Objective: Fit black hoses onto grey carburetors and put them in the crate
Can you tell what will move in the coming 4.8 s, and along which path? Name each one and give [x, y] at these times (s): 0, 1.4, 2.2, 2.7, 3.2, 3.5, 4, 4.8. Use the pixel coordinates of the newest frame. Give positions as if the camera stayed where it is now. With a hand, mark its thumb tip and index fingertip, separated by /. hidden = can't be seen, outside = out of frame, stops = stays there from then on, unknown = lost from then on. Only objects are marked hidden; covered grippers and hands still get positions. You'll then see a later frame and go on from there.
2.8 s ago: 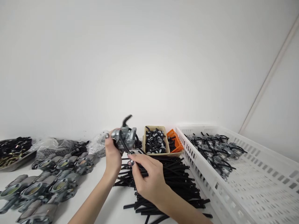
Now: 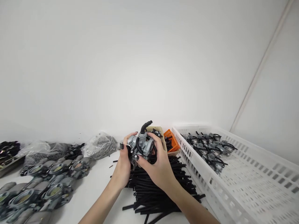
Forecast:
grey carburetor: [141, 146] [223, 159] [223, 161] [226, 166] stops
grey carburetor: [28, 220] [28, 220] [28, 220] [28, 220] [28, 220] outside outside [45, 221]
metal cap with black rubber elbow: hidden hidden hidden hidden hidden hidden [163, 129] [172, 124]
left hand: [121, 138]/[135, 133] [138, 143]/[148, 144] [135, 142]/[147, 144] [126, 141]/[143, 143] [93, 186]/[104, 169] outside/[36, 208] outside [48, 209]/[51, 195]
right hand: [137, 158]/[146, 133] [220, 149]/[221, 147] [222, 158]/[221, 154] [211, 143]/[209, 139] [153, 143]/[154, 141] [155, 144]/[156, 143] [164, 132]/[164, 132] [171, 128]/[172, 127]

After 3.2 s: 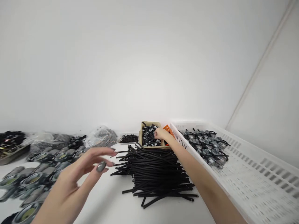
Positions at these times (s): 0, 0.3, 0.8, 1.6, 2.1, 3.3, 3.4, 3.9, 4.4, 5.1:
grey carburetor: [29, 210] [37, 214] [31, 219] [56, 196] [155, 139] [146, 149] stops
metal cap with black rubber elbow: hidden hidden [161, 124] [170, 120] [168, 125] [159, 132] [159, 132] [158, 134] stops
left hand: [99, 165]/[107, 154] [51, 205]/[44, 188] [35, 214]/[38, 205] [59, 186]/[59, 176] [145, 132]/[156, 134] [143, 132]/[148, 137] stops
right hand: [152, 137]/[152, 135] [153, 138]/[154, 137] [162, 127]/[162, 127] [168, 123]/[170, 122] [164, 127]/[161, 126] [155, 133]/[155, 132] [154, 134]/[154, 133] [153, 134]/[152, 134] [154, 134]/[150, 133] [150, 138]/[144, 133]

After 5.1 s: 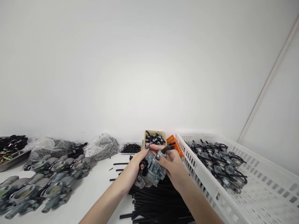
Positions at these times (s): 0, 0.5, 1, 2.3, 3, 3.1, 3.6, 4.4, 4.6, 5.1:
grey carburetor: [152, 169] [149, 168] [147, 162] [153, 166] [155, 164] [159, 168] [155, 176] [95, 139] [103, 141] [122, 145]
metal cap with black rubber elbow: [164, 151] [161, 145] [159, 141] [166, 150] [168, 142] [169, 142] [167, 148] [76, 118] [88, 118] [111, 121]
long black hose: hidden hidden hidden hidden hidden hidden hidden hidden [169, 157] [179, 143]
left hand: [150, 146]/[156, 150] [146, 144]/[155, 150] [144, 142]/[150, 146] [147, 146]/[153, 147] [146, 143]/[155, 144] [152, 147]/[158, 145] [151, 147]/[166, 166] [84, 134]/[92, 128] [92, 135]/[100, 129] [113, 137]/[119, 135]
right hand: [156, 154]/[149, 146] [158, 154]/[155, 147] [161, 150]/[154, 147] [159, 159]/[157, 150] [162, 147]/[159, 149] [162, 147]/[161, 149] [169, 146]/[161, 145] [157, 168]/[156, 172] [164, 148]/[163, 148] [192, 135]/[192, 133]

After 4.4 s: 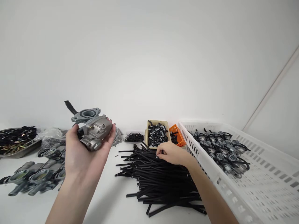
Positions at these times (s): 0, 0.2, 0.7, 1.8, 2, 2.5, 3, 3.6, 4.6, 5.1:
grey carburetor: [94, 129] [102, 130] [122, 134] [129, 136] [133, 138] [134, 139] [134, 137] [163, 163] [137, 136] [139, 138]
metal cap with black rubber elbow: [71, 108] [84, 108] [110, 111] [121, 109] [127, 110] [130, 112] [131, 114] [180, 147] [143, 118] [144, 119]
long black hose: hidden [171, 146] [181, 131] [192, 127] [185, 131] [184, 140] [181, 171] [170, 128] [140, 136] [140, 140]
left hand: [82, 124]/[90, 117] [91, 124]/[99, 118] [113, 127]/[119, 124] [118, 127]/[120, 121] [122, 129]/[123, 123] [124, 128]/[124, 123] [126, 131]/[123, 124] [153, 141]/[163, 141] [124, 125]/[134, 124] [124, 129]/[133, 126]
right hand: [159, 156]/[158, 159] [166, 137]/[164, 137] [195, 123]/[196, 121] [194, 124]/[193, 122] [160, 137]/[159, 137] [154, 144]/[156, 146] [149, 145]/[152, 149] [165, 134]/[166, 135] [156, 148]/[148, 148] [157, 150]/[150, 153]

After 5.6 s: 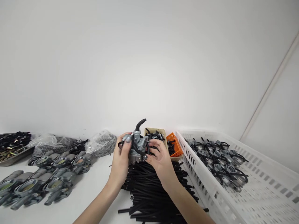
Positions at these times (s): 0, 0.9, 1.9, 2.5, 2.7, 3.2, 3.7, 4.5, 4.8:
grey carburetor: [137, 146] [142, 151] hidden [241, 166] [246, 174] stops
metal cap with black rubber elbow: [140, 125] [151, 129] hidden hidden hidden hidden hidden hidden hidden
long black hose: [138, 149] [143, 153] hidden hidden hidden hidden hidden hidden hidden
grey carburetor: [59, 185] [59, 185] [59, 185] [59, 185] [59, 185] [59, 185] [59, 185] [63, 188] [85, 180]
metal cap with black rubber elbow: hidden hidden hidden hidden hidden hidden [169, 130] [182, 124] [180, 124]
left hand: [128, 138]/[131, 134] [132, 144]/[137, 131] [141, 148]/[143, 136] [149, 151]/[149, 142] [145, 151]/[146, 143] [131, 150]/[134, 147] [138, 151]/[140, 148] [72, 188]/[75, 182] unknown
right hand: [144, 155]/[149, 144] [141, 167]/[149, 135] unknown

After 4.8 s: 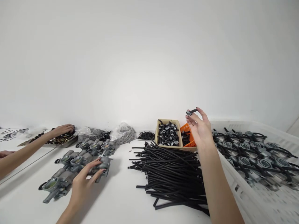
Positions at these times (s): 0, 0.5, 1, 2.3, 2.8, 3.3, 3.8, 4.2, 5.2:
grey carburetor: [110, 158] [152, 140] [171, 127] [160, 138] [159, 136] stops
metal cap with black rubber elbow: [191, 112] [163, 122] [189, 122] [170, 117] [171, 119] [174, 119] [176, 119] [170, 117] [169, 114]
right hand: [190, 114]/[197, 108] [157, 124]/[165, 113] [183, 117]/[190, 118] [170, 120]/[168, 118] [170, 120]/[170, 118] [171, 120]/[170, 119] [169, 120]/[170, 118] [170, 121]/[164, 120] [173, 119]/[165, 120]

